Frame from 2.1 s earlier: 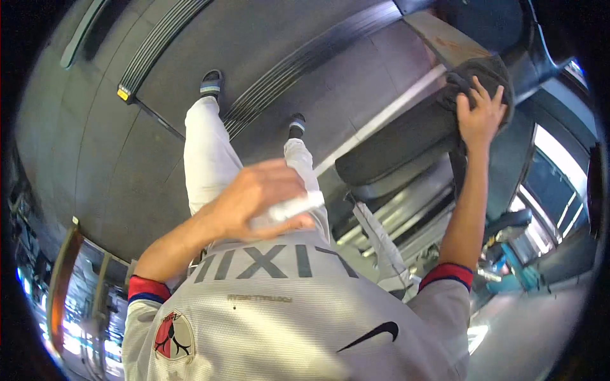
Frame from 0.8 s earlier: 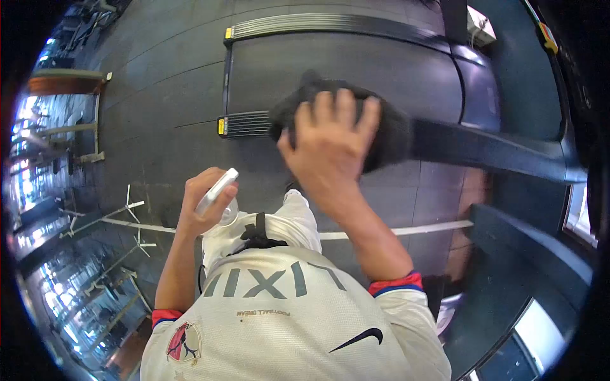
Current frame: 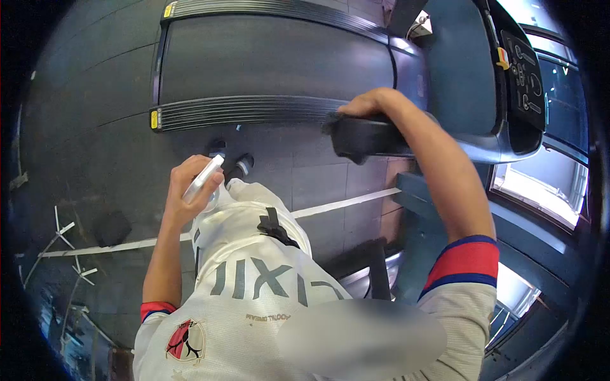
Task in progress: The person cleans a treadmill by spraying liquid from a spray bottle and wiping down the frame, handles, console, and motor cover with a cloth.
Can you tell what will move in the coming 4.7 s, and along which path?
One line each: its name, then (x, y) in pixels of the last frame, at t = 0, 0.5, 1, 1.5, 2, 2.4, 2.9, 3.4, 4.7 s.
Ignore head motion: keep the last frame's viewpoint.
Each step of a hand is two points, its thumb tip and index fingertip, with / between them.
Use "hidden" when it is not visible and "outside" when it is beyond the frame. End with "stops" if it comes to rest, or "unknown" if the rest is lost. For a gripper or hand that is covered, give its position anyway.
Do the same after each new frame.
clear spray bottle with white nozzle: (205, 187) (244, 150) (303, 167) (299, 157) (331, 142) (376, 104) (487, 149) (517, 164) (495, 197)
dark gray cloth: (362, 135) (384, 127) (435, 144) (517, 149) (494, 161) (517, 155) (535, 149) (510, 151) (537, 155)
left hand: (221, 174)/(219, 171) (264, 133)/(254, 134) (294, 127)/(286, 132) (291, 105)/(281, 112) (353, 89)/(320, 93) (478, 51)/outside (540, 148)/(564, 136) (567, 187)/(564, 167) (542, 225)/(535, 205)
right hand: (333, 113)/(348, 121) (351, 172)/(357, 138) (414, 170)/(434, 136) (516, 145)/(522, 149) (488, 160)/(500, 158) (513, 153)/(518, 155) (533, 149)/(536, 149) (508, 163)/(513, 155) (533, 155)/(537, 150)

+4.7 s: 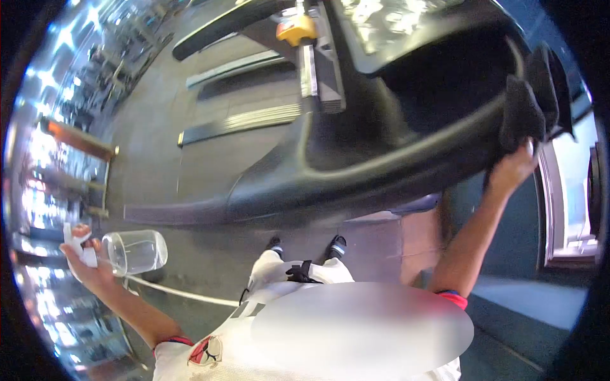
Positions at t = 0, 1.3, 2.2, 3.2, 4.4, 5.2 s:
clear spray bottle with white nozzle: (126, 251) (117, 265) (121, 249) (232, 269) (465, 207) (460, 210)
dark gray cloth: (536, 100) (151, 219) (200, 214) (519, 147) (415, 112) (424, 109)
left hand: (63, 246)/(76, 230) (108, 262)/(116, 260) (95, 246)/(103, 237) (145, 297)/(178, 263) (466, 192)/(456, 197) (467, 197)/(449, 202)
right hand: (513, 115)/(527, 83) (159, 230)/(150, 228) (200, 243)/(178, 219) (486, 147)/(530, 138) (427, 124)/(406, 124) (439, 109)/(409, 114)

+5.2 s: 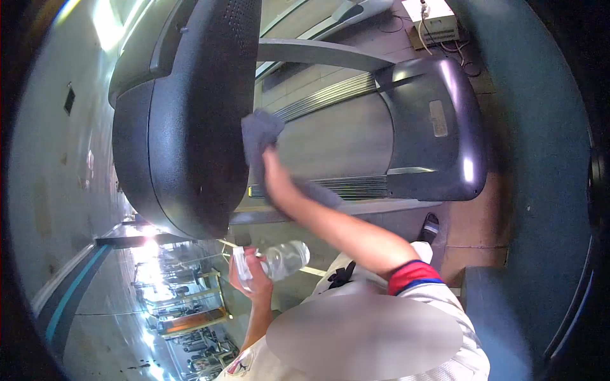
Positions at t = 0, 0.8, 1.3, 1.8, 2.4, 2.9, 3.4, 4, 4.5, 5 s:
clear spray bottle with white nozzle: (278, 260) (298, 206) (279, 248) (265, 302) (267, 278) (250, 261) (258, 262) (268, 263) (312, 284) (324, 222)
dark gray cloth: (263, 148) (386, 130) (319, 164) (263, 147) (251, 181) (220, 242) (211, 239) (192, 232) (146, 126) outside
left hand: (247, 254)/(251, 250) (268, 188)/(272, 188) (252, 239)/(255, 238) (248, 289)/(252, 293) (247, 261)/(249, 262) (241, 244)/(243, 244) unknown
right hand: (267, 147)/(255, 157) (386, 113)/(377, 97) (324, 170)/(308, 159) (258, 134)/(246, 129) (242, 188)/(251, 168) (208, 241)/(235, 231) unknown

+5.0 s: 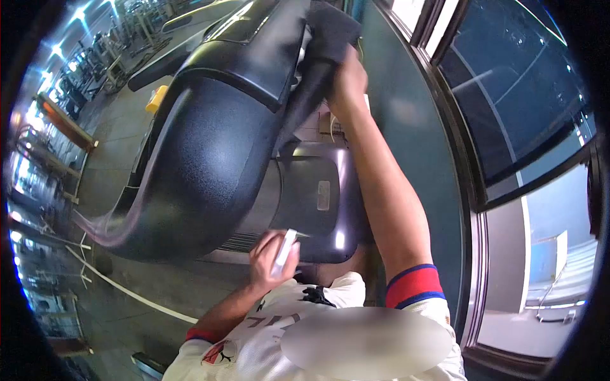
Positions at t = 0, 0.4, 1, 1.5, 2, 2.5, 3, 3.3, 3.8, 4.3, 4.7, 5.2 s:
clear spray bottle with white nozzle: (283, 255) (341, 123) (357, 92) (351, 162) (286, 297) (300, 266) (312, 307) (321, 292) (309, 294) (270, 332) (268, 330) (283, 304)
dark gray cloth: (322, 57) (393, 120) (426, 109) (352, 34) (299, 3) outside outside outside (275, 115) (233, 134) (298, 77) (302, 13)
left hand: (293, 247)/(290, 242) (347, 98)/(338, 97) (335, 32)/(326, 51) (345, 143)/(338, 136) (269, 279)/(268, 286) (274, 259)/(271, 263) (284, 300)/(286, 305) (294, 287)/(294, 293) (287, 282)/(285, 287) (254, 316)/(253, 322) (253, 316)/(253, 322) (263, 292)/(259, 298)
right hand: (342, 46)/(331, 57) (416, 107)/(401, 103) (438, 94)/(423, 90) (362, 60)/(354, 31) outside (277, 7)/outside outside outside (256, 137)/(275, 77) (220, 130)/(194, 132) (277, 89)/(244, 86) (307, 19)/(296, 19)

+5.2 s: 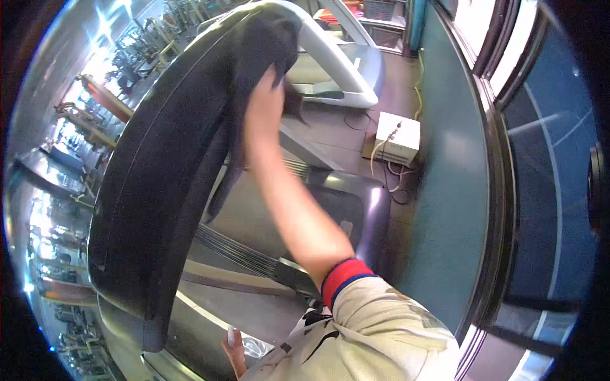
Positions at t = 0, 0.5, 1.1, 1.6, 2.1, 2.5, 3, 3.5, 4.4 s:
clear spray bottle with white nozzle: (250, 346) (283, 355) (290, 359) (257, 357) (231, 341) (272, 324) (288, 300) (340, 310) (304, 316)
dark gray cloth: (262, 62) (275, 16) (281, 58) (268, 133) hidden hidden hidden hidden (315, 242)
left hand: (235, 332)/(233, 334) (262, 343)/(257, 344) (268, 354)/(265, 354) (243, 347)/(244, 348) (225, 328)/(223, 330) (275, 307)/(273, 309) (278, 278)/(279, 283) (348, 289)/(346, 294) (307, 308)/(305, 311)
right hand: (263, 75)/(260, 68) outside/(265, 4) (278, 58)/(255, 56) (233, 140)/(216, 139) unknown

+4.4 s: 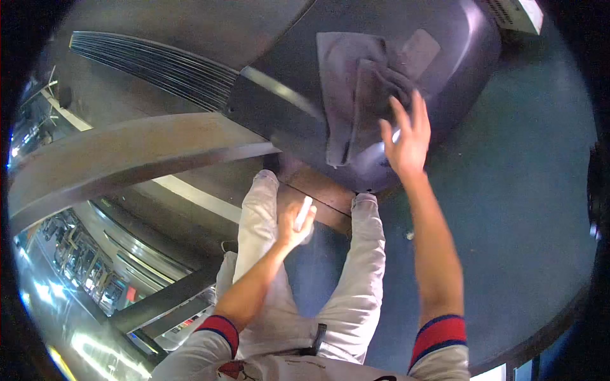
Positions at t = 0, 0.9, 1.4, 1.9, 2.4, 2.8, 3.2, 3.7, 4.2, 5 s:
clear spray bottle with white nozzle: (305, 224) (269, 229) (279, 234) (290, 238) (287, 239) (292, 239) (294, 236) (281, 229) (276, 229) (306, 230)
dark gray cloth: (364, 93) (245, 40) (247, 55) (413, 142) (318, 116) (401, 38) (413, 124) (294, 66) (234, 32) (379, 109)
left hand: (312, 209)/(306, 212) (308, 221)/(300, 219) (308, 228)/(305, 220) (320, 233)/(312, 230) (308, 238)/(305, 229) (320, 240)/(313, 236) (323, 236)/(316, 232) (325, 228)/(316, 225) (321, 227)/(310, 224) (327, 228)/(319, 225)
right hand: (385, 122)/(397, 101) (227, 47)/(237, 15) (208, 82)/(213, 53) (429, 131)/(454, 136) (284, 141)/(304, 113) (386, 17)/(417, 3) (401, 109)/(446, 117) (279, 103)/(288, 63) (207, 65)/(203, 40) (345, 120)/(376, 100)

